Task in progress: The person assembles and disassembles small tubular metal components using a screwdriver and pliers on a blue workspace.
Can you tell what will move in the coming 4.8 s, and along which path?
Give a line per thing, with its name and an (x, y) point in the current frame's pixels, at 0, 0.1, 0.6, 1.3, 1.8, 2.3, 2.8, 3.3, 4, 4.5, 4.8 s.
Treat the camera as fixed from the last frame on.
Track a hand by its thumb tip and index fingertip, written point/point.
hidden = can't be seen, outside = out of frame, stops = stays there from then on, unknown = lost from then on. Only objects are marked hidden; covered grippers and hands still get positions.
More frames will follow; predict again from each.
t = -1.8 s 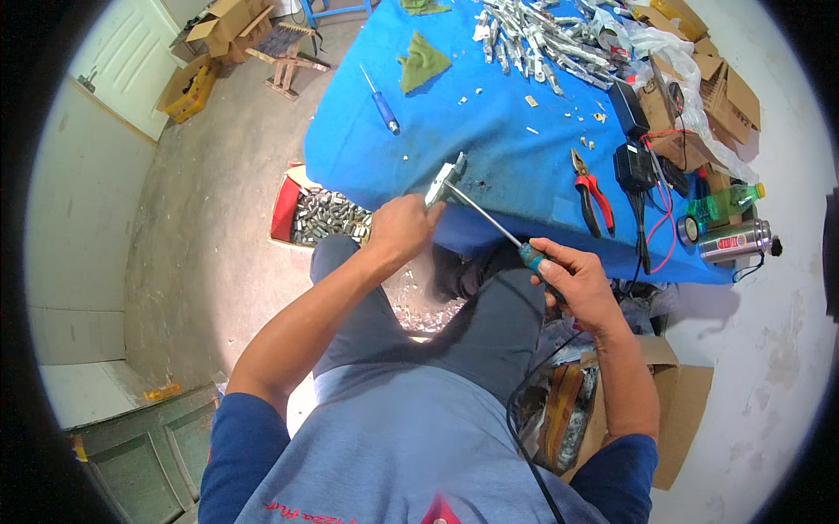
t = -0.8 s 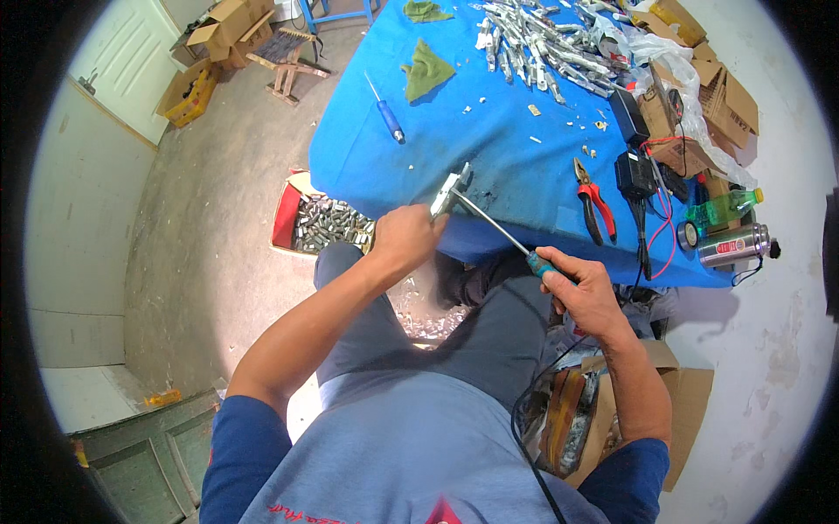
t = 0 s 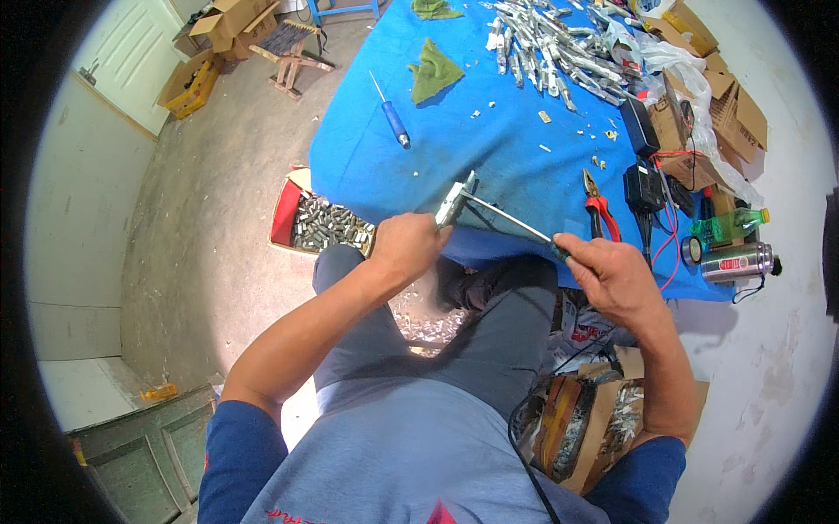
teal-handled screwdriver: (535, 233) (538, 229) (525, 236) (524, 236) (520, 239) (501, 273) (553, 152) (496, 136) stops
tubular metal component: (451, 204) (450, 206) (445, 202) (444, 203) (443, 205) (444, 200) (449, 208) (453, 282) (433, 378) (430, 377) (445, 382)
long flat metal strip: hidden hidden hidden hidden hidden hidden hidden (474, 249) (466, 367) hidden hidden
left hand: (451, 231)/(424, 239) (449, 231)/(423, 239) (445, 229)/(417, 239) (440, 231)/(418, 239) (443, 232)/(419, 242) (442, 228)/(416, 239) (453, 236)/(435, 256) (466, 308)/(449, 321) (424, 328)/(443, 352) (414, 328)/(432, 357) (439, 335)/(445, 363)
right hand: (573, 263)/(562, 238) (577, 257)/(563, 235) (559, 274)/(550, 245) (556, 273)/(548, 248) (553, 264)/(546, 243) (523, 297)/(515, 284) (566, 179)/(575, 162) (464, 255)/(456, 262) (472, 354)/(451, 343) (658, 397)/(661, 400) (507, 391)/(507, 371)

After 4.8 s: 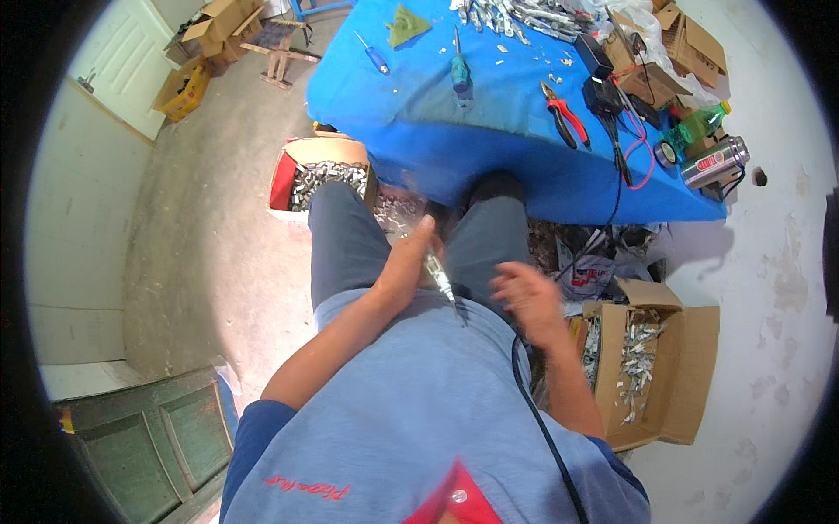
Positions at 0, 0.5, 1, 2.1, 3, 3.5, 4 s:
tubular metal component: (437, 272) (446, 267) (444, 276) (423, 258) (420, 243) (408, 236) (411, 225)
left hand: (426, 219)/(435, 254) (431, 250)/(432, 273) (451, 287)/(444, 293) (430, 264)/(423, 264) (423, 244)/(409, 250) (415, 236)/(405, 235) (408, 223)/(410, 238)
right hand: (504, 285)/(502, 269) (473, 268)/(468, 265) (471, 280)/(479, 272) (436, 258)/(444, 259) (426, 242)/(432, 254) (418, 232)/(421, 243) (416, 220)/(419, 228)

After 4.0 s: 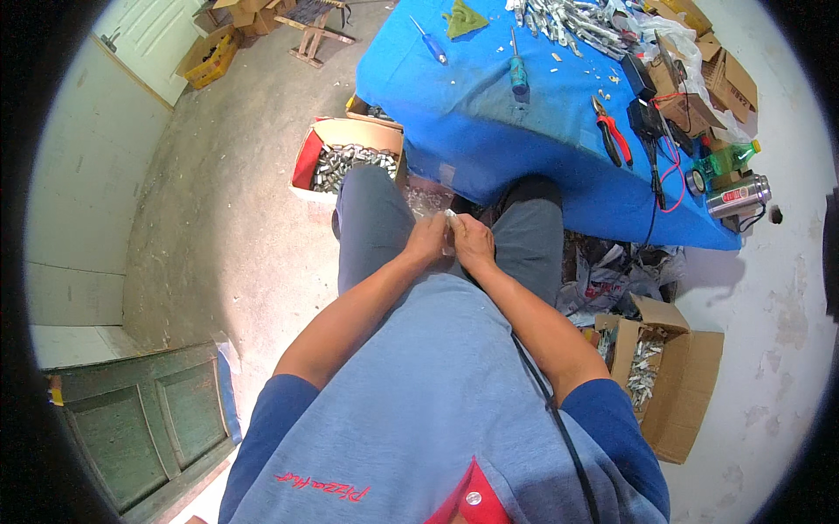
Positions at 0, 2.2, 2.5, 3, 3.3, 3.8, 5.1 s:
tubular metal component: (447, 220) (434, 225) (457, 226) (471, 245) (469, 255) stops
small metal end piece: hidden (480, 218) (589, 265) hidden hidden hidden hidden
left hand: (445, 218)/(444, 233) (430, 207)/(432, 235) (450, 220)/(446, 245) (476, 250)/(467, 262) (481, 266)/(474, 264) (482, 268)/(484, 260) (475, 269)/(471, 260)
right hand: (454, 216)/(454, 224) (489, 225)/(478, 221) (594, 277)/(591, 268) (594, 258)/(580, 261) (484, 242)/(474, 252) (481, 245)/(472, 251) (472, 253)/(469, 251)

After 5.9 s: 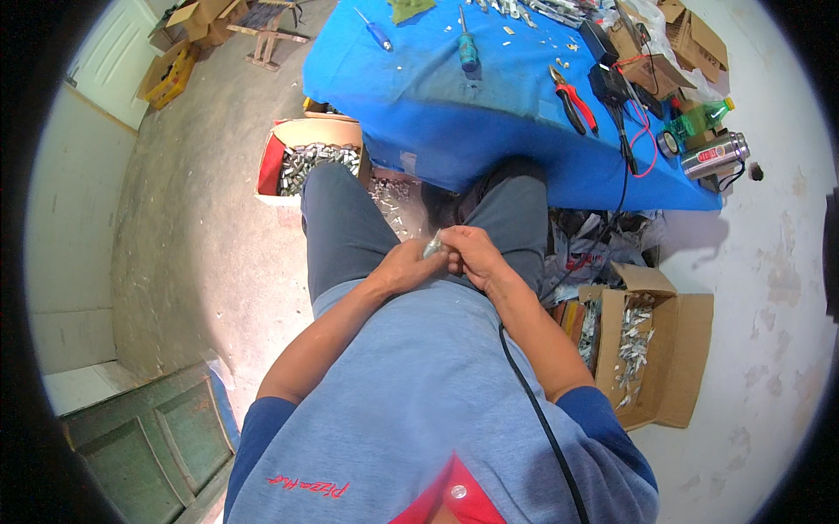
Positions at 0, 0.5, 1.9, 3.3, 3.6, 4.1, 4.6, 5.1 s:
red and black pliers: (568, 96) (568, 96) (542, 222) (460, 247) (462, 247) (462, 256) (461, 253) (461, 250)
tubular metal component: (433, 248) (430, 248) (417, 225) (417, 229) stops
left hand: (445, 254)/(443, 257) (444, 253)/(443, 258) (431, 228)/(426, 238) (434, 233)/(431, 237) (437, 233)/(433, 238) stops
right hand: (441, 234)/(440, 243) (442, 236)/(441, 244) (578, 247)/(523, 221) (482, 277)/(474, 258) (480, 274)/(473, 253) (482, 285)/(468, 283) (485, 287)/(476, 278) (485, 278)/(478, 261)

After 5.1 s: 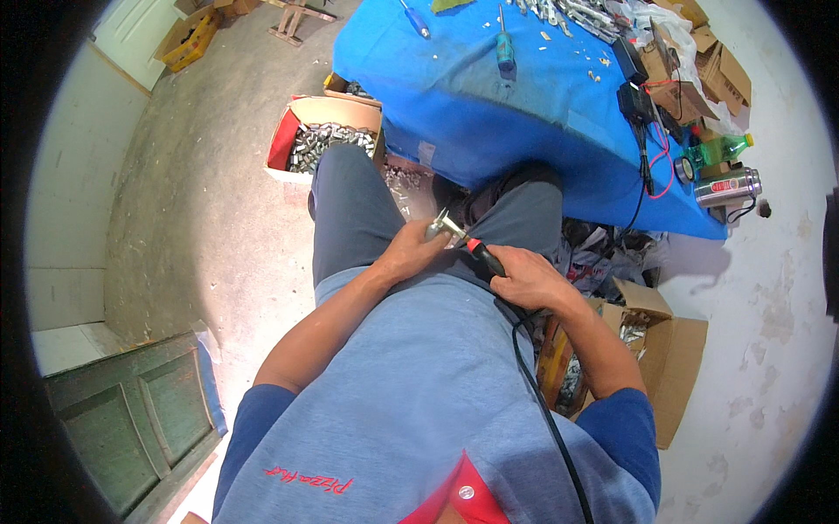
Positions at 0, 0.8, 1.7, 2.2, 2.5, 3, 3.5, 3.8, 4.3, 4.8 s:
red and black pliers: (476, 248) (479, 259) (476, 250) (464, 267) (485, 244) (469, 254) (468, 260) (475, 257) (472, 260) (479, 258)
right hand: (496, 279)/(490, 261) (502, 288)/(480, 280) (496, 280)/(494, 266) (493, 296)/(459, 291) (492, 280)/(477, 270) (489, 285)/(487, 274) (491, 287)/(478, 284) (498, 288)/(479, 283) (499, 285)/(475, 280) (505, 285)/(479, 278)

